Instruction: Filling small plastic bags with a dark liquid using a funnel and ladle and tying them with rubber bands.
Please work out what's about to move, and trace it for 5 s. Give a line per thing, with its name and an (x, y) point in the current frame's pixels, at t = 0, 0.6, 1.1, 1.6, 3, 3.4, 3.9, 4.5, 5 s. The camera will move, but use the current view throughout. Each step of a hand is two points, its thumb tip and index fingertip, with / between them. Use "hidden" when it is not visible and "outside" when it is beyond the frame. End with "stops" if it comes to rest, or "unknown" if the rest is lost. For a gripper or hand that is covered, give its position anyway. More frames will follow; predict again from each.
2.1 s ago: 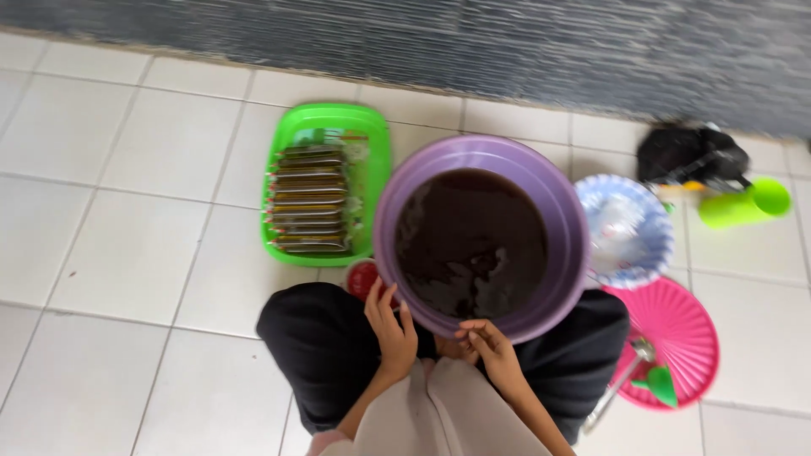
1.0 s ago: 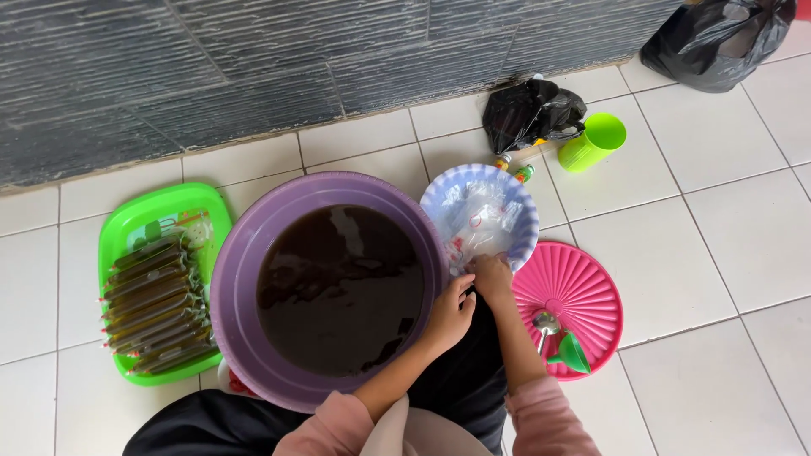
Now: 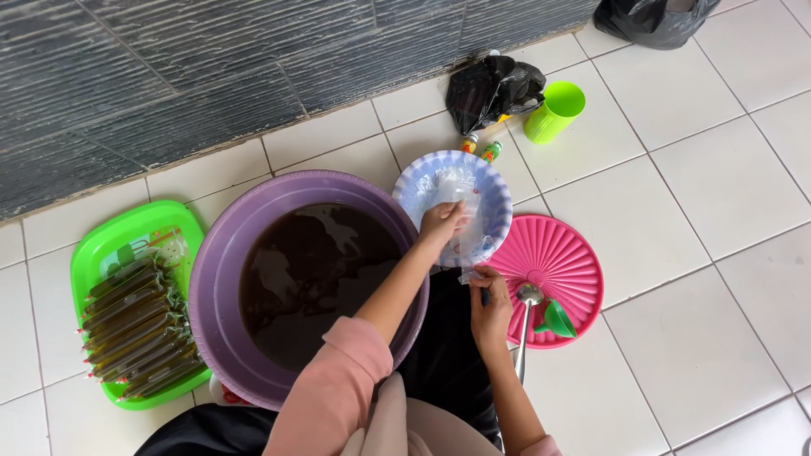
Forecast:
green plastic funnel: (556, 320) (556, 320) (556, 320) (556, 319) (268, 364) (264, 359) (259, 378) (408, 391) (460, 399)
metal ladle: (523, 328) (523, 328) (523, 328) (523, 328) (523, 328) (523, 328) (523, 328) (523, 328) (538, 318)
narrow clear plastic bag: (466, 247) (472, 258) (478, 288) (497, 336) (237, 430) (232, 421) (249, 421) (356, 357) hidden
left hand: (467, 205)/(463, 211) (459, 229)/(447, 229) (488, 248)/(486, 234) (521, 299)/(523, 292) (239, 420)/(240, 416) (244, 416)/(235, 401) (264, 415)/(268, 398) (391, 407)/(374, 379) (435, 416)/(433, 379)
right hand: (474, 282)/(474, 284) (478, 285)/(475, 290) (481, 325)/(479, 328) (550, 337)/(567, 331) (287, 401)/(295, 397) (282, 394)/(291, 388) (269, 416)/(272, 414) (488, 330)/(503, 312) (532, 349)/(538, 350)

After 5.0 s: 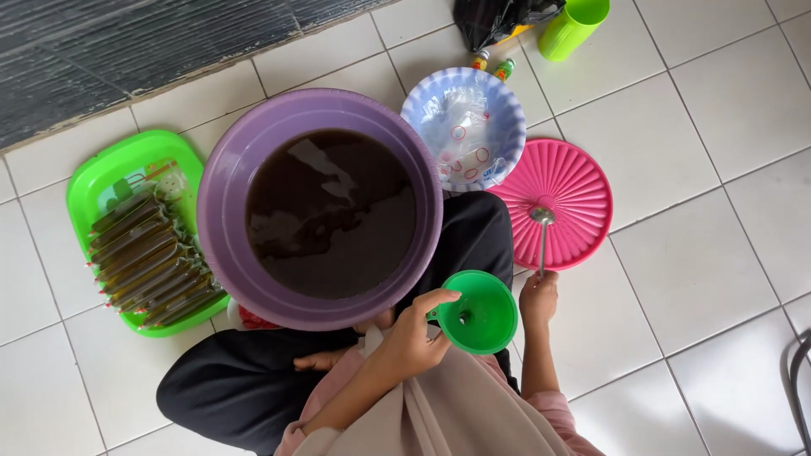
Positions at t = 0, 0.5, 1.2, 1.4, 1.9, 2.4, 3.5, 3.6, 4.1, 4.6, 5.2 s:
green plastic funnel: (475, 312) (305, 313) (196, 371) (224, 355) (270, 345) (271, 282) (110, 388) (76, 424) outside outside (74, 420)
metal ladle: (542, 246) (401, 163) (347, 217) (352, 255) (351, 252) (315, 261) (166, 328) (131, 353) (127, 406) (111, 370) (276, 202)
left hand: (450, 329)/(449, 294) (331, 330)/(296, 297) (249, 367)/(204, 343) (270, 352)/(230, 323) (305, 343)/(267, 296) (297, 288)/(235, 251) (178, 358)/(69, 350) (155, 382)/(40, 384) (102, 449)/outside (106, 445)/outside (157, 380)/(69, 367)
right hand: (536, 275)/(541, 276) (430, 183)/(440, 188) (360, 215)/(367, 207) (362, 248)/(370, 242) (374, 238)/(382, 232) (364, 252)/(369, 237) (226, 298)/(222, 294) (194, 317)/(185, 313) (154, 377)/(178, 354) (154, 350)/(183, 336) (295, 200)/(316, 199)

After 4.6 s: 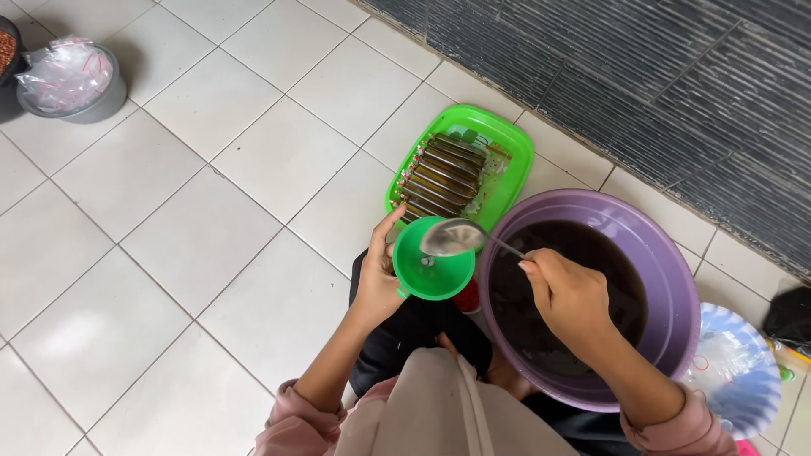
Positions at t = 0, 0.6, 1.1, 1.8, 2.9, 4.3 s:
green plastic funnel: (432, 260) (481, 255) (490, 259) (478, 277) (520, 284) (549, 299)
metal ladle: (504, 247) (588, 262) (581, 282) (561, 279) (588, 292) (588, 358)
left hand: (436, 267)/(401, 205) (479, 270)/(466, 212) (479, 279)/(479, 232) (472, 290)/(468, 236) (516, 294)/(513, 233) (559, 326)/(557, 308)
right hand: (523, 264)/(528, 273) (595, 273)/(599, 286) (584, 285)/(590, 295) (566, 279)/(572, 288) (605, 305)/(603, 299) (591, 357)/(590, 358)

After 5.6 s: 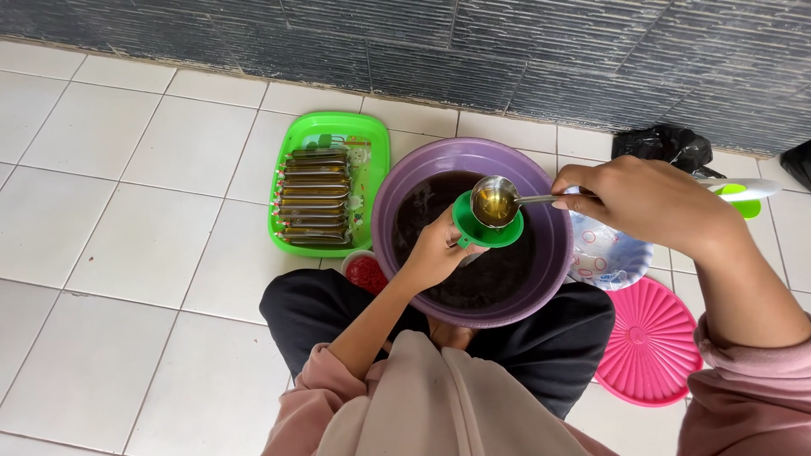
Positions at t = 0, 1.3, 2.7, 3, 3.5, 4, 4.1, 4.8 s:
green plastic funnel: (487, 224) (472, 199) (452, 208) (456, 218) (471, 233) stops
metal ladle: (551, 198) (554, 179) (530, 238) (551, 209) (536, 217) (537, 215) (538, 212) (577, 273)
narrow clear plastic bag: (469, 257) hidden hidden (453, 253) hidden hidden hidden hidden
left hand: (481, 246)/(475, 194) (462, 220)/(461, 183) (451, 226)/(450, 216) (457, 238)/(453, 215) (472, 255)/(460, 220) (476, 260)/(464, 223) (474, 259)/(464, 222) (470, 256)/(467, 222)
right hand: (561, 201)/(561, 202) (570, 186)/(581, 185) (531, 237)/(538, 240) (560, 211)/(562, 213) (543, 220)/(550, 212) (546, 220)/(557, 212) (550, 217)/(558, 209) (515, 274)/(514, 268)

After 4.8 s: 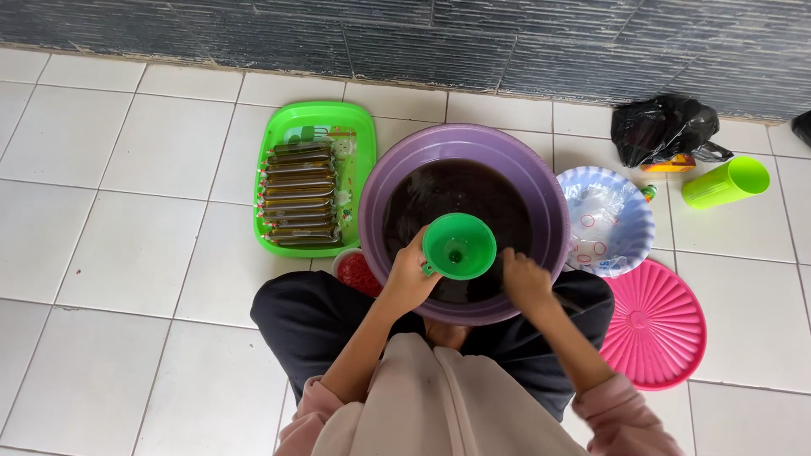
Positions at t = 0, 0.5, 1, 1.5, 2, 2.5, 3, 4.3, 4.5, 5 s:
green plastic funnel: (459, 247) (530, 252) (658, 276) (700, 286) (799, 318) (646, 346) stops
metal ladle: (577, 271) (597, 290) (608, 355) (616, 349) stops
narrow clear plastic bag: hidden hidden hidden hidden (680, 312) (695, 297) (610, 243) (434, 287) (437, 286) (429, 259)
left hand: (459, 262)/(453, 227) (520, 264)/(525, 238) (633, 281)/(650, 251) (668, 291)/(681, 274) (700, 316)/(748, 285) (716, 300)/(732, 272) (629, 250)/(633, 223) (456, 263)/(449, 257) (461, 258)/(451, 257) (432, 229)/(427, 235)
right hand: (511, 267)/(509, 261) (592, 317)/(598, 310) (604, 369)/(605, 367) (730, 320)/(737, 317) (805, 358)/(809, 358) (635, 346)/(657, 347) (592, 250)/(594, 233) (427, 250)/(409, 253) (464, 273)/(444, 211) (429, 264)/(426, 239)

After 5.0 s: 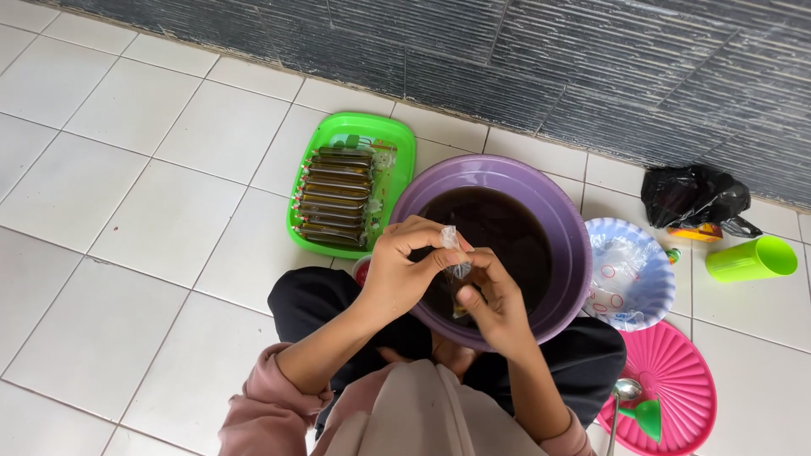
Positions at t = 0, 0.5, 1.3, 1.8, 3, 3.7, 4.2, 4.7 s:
narrow clear plastic bag: (457, 281) (466, 291) (451, 303) (433, 309) (341, 311) (352, 301) (425, 334) (506, 279)
red rubber band: hidden hidden hidden hidden hidden (351, 278) (427, 277) (493, 238)
left hand: (468, 253)/(462, 257) (474, 261)/(466, 267) (445, 257)/(444, 277) (430, 268)/(428, 285) (318, 291)/(326, 299) (339, 281)/(345, 287) (422, 285)/(427, 298) (485, 233)/(488, 246)
right hand: (455, 287)/(456, 263) (478, 275)/(450, 275) (457, 295)/(441, 283) (425, 312)/(414, 279) (373, 281)/(373, 279) (357, 273)/(358, 277) (460, 268)/(473, 275) (543, 223)/(518, 241)

